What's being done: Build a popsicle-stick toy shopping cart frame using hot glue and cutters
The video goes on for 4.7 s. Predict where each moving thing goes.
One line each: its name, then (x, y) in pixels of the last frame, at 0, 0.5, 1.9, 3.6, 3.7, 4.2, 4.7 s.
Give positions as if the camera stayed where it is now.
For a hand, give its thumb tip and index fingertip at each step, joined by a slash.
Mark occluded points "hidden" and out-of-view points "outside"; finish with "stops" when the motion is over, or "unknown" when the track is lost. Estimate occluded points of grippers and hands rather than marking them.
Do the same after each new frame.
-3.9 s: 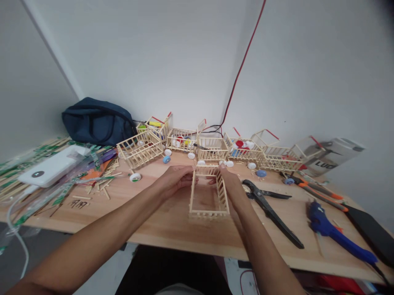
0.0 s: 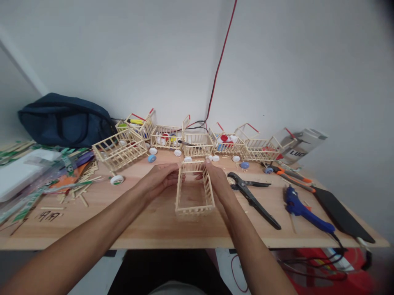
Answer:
wooden stick cart basket frame: (195, 188) (195, 189) (194, 185) (175, 203) (171, 199) (174, 194) (176, 190)
left hand: (183, 166)/(186, 169) (182, 166)/(186, 169) (179, 163)/(186, 166) (190, 183)/(198, 184) (192, 182)/(201, 185) (191, 176)/(199, 178) (190, 173)/(198, 176)
right hand: (205, 159)/(195, 171) (205, 159)/(195, 171) (209, 180)/(200, 178) (199, 175)/(197, 174) (208, 170)/(203, 167) (197, 200)/(193, 204) (195, 200)/(194, 205)

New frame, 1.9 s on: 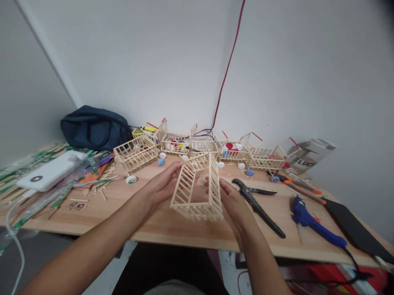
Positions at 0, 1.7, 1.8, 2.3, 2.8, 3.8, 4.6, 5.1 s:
wooden stick cart basket frame: (199, 187) (182, 201) (178, 198) (181, 193) (183, 190) (192, 186) (199, 189) (196, 191)
left hand: (187, 166)/(193, 169) (196, 185)/(203, 186) (197, 184)/(205, 187) (197, 178)/(204, 180) (196, 177)/(204, 179) (200, 178)/(206, 184) (169, 166)/(167, 164) (165, 160)/(166, 164)
right hand: (213, 183)/(205, 181) (204, 177)/(202, 176) (212, 172)/(207, 170) (202, 199)/(198, 203) (199, 198)/(199, 204) (208, 195)/(211, 201) (214, 193)/(217, 200) (211, 195)/(213, 201)

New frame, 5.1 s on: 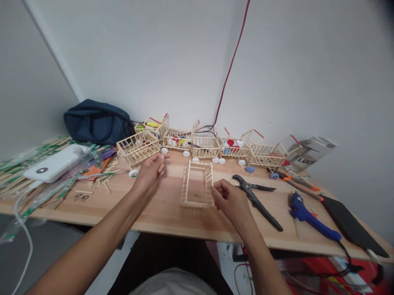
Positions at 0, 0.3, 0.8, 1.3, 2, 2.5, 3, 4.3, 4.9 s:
wooden stick cart basket frame: (198, 185) (195, 185) (194, 186) (195, 184) (194, 182) (194, 183) (194, 182) (205, 189) (206, 188)
left hand: (167, 155)/(168, 159) (167, 159)/(168, 156) (173, 162)/(170, 162) (173, 161)/(175, 165) (183, 172)/(184, 166) (176, 170)/(179, 165) (184, 185)/(184, 178) (182, 178)/(190, 168) (185, 176)/(192, 174)
right hand: (212, 189)/(214, 195) (210, 190)/(212, 195) (209, 190)/(211, 195) (210, 188)/(212, 194) (207, 184)/(210, 192) (212, 182)/(213, 192) (205, 189)/(205, 190) (219, 190)/(218, 194) (221, 188)/(218, 194)

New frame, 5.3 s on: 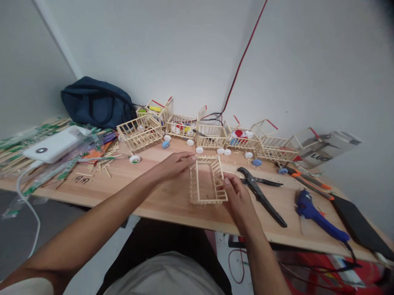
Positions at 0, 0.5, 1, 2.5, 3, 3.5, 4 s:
wooden stick cart basket frame: (207, 180) (210, 188) (211, 187) (207, 185) (207, 179) stops
left hand: (198, 159)/(198, 161) (202, 181)/(206, 148) (198, 189)/(205, 149) (201, 171)/(201, 155) (201, 155)/(188, 162) (190, 148)/(192, 156) (196, 156)/(197, 155)
right hand: (225, 179)/(220, 176) (225, 192)/(226, 167) (221, 204)/(239, 167) (224, 187)/(230, 160) (222, 165)/(213, 170) unknown

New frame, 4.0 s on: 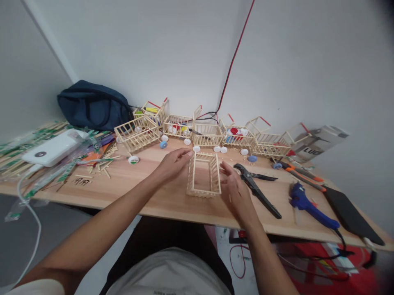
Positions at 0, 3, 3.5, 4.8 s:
clear and green plastic chopstick wrapper: hidden (107, 165) (194, 199) (52, 128)
bamboo chopstick: hidden (139, 154) (203, 194) (270, 192)
bamboo chopstick: hidden (139, 156) (204, 195) (270, 196)
left hand: (193, 154)/(194, 153) (112, 182)/(115, 190) (175, 217)/(174, 230) (53, 144)/(57, 144)
right hand: (228, 176)/(223, 164) (262, 181)/(251, 168) (225, 181)/(204, 185) (324, 185)/(300, 187)

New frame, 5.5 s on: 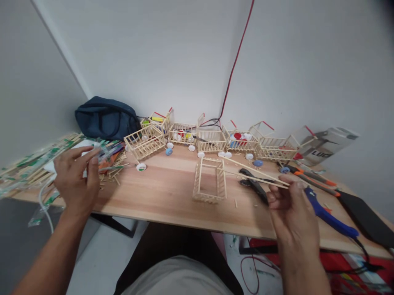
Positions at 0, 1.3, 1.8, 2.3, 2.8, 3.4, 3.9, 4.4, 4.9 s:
bamboo chopstick: (255, 170) (228, 196) (228, 213) (169, 165) (173, 157) (219, 173) (215, 160) (214, 157) (239, 144)
bamboo chopstick: (255, 179) (228, 198) (228, 214) (170, 166) (159, 178) (159, 178) (159, 178) (159, 178) hidden
left hand: (97, 160)/(98, 150) (202, 201)/(204, 204) (198, 219)/(190, 235) (157, 175)/(155, 181) (160, 171)/(164, 172) (199, 171)/(200, 173) (204, 158)/(204, 159) (199, 157)/(201, 155) (203, 145)/(203, 131)
right hand: (295, 180)/(282, 180) (258, 187)/(246, 191) (244, 210)/(246, 220) (274, 190)/(270, 196) (269, 189)/(262, 189) (242, 178)/(237, 178) (232, 164)/(228, 164) (230, 162)/(227, 163) (240, 147)/(239, 151)

